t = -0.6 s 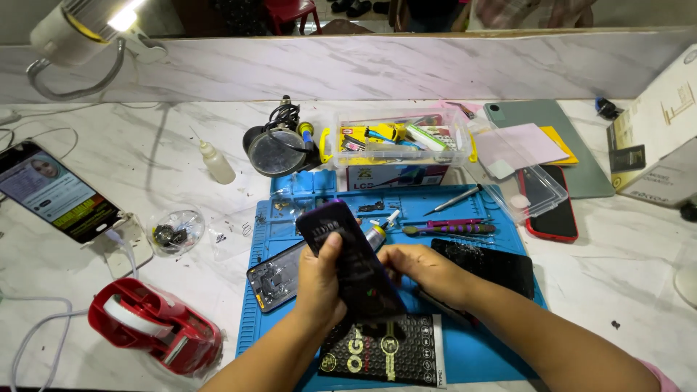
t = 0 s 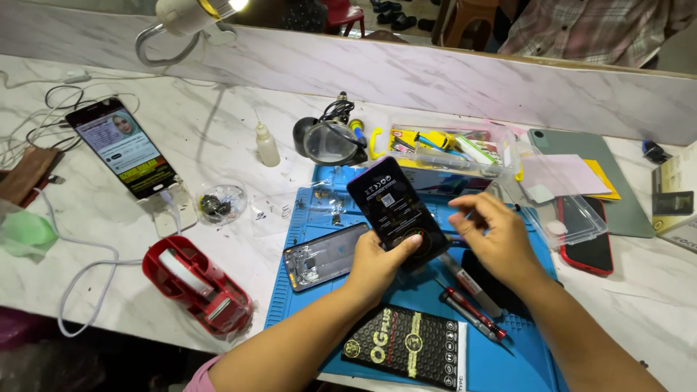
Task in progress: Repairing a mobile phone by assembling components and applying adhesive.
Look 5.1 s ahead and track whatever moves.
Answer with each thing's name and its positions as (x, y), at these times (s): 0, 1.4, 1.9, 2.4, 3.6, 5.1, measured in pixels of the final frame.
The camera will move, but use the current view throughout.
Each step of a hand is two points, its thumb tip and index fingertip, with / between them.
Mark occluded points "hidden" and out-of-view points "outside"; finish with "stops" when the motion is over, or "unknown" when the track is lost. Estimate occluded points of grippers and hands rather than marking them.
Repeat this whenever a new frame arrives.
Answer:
purple-edged phone with printed black screen film: (397, 211) (389, 205) (379, 207) (380, 208) (405, 243) (416, 254)
strip of clear adhesive tape: hidden hidden hidden hidden (460, 280) (446, 233)
left hand: (428, 235)/(418, 236) (420, 230)/(412, 224) (388, 224)/(393, 216) (388, 236)/(390, 225) (429, 270)/(421, 259) (435, 278)/(453, 223)
right hand: (452, 217)/(451, 204) (224, 319)/(230, 319) (234, 310)/(244, 308) (386, 333)/(393, 330) (465, 296)/(488, 299) (463, 222)/(450, 223)

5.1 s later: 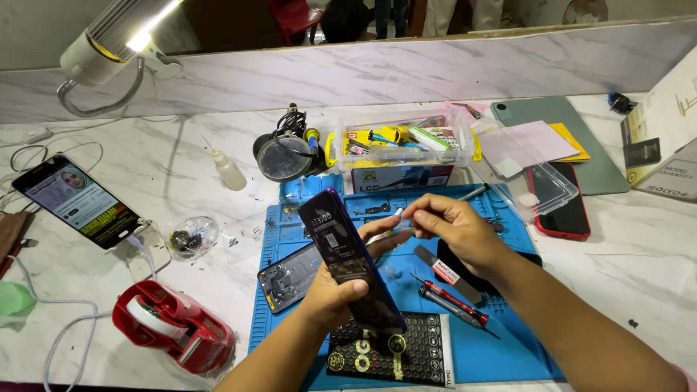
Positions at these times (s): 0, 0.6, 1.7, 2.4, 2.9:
purple-edged phone with printed black screen film: (351, 261) (324, 225) (353, 236) (413, 217) (409, 228)
strip of clear adhesive tape: (401, 229) (396, 263) (397, 249) hidden hidden
left hand: (363, 285)/(390, 222) (346, 232)/(344, 206) (367, 245)/(363, 236) (382, 245)/(385, 243) (402, 278)/(401, 244)
right hand: (415, 215)/(403, 218) (408, 244)/(412, 251) (415, 238)/(398, 244) (445, 187)/(445, 181) (474, 186)/(441, 176)

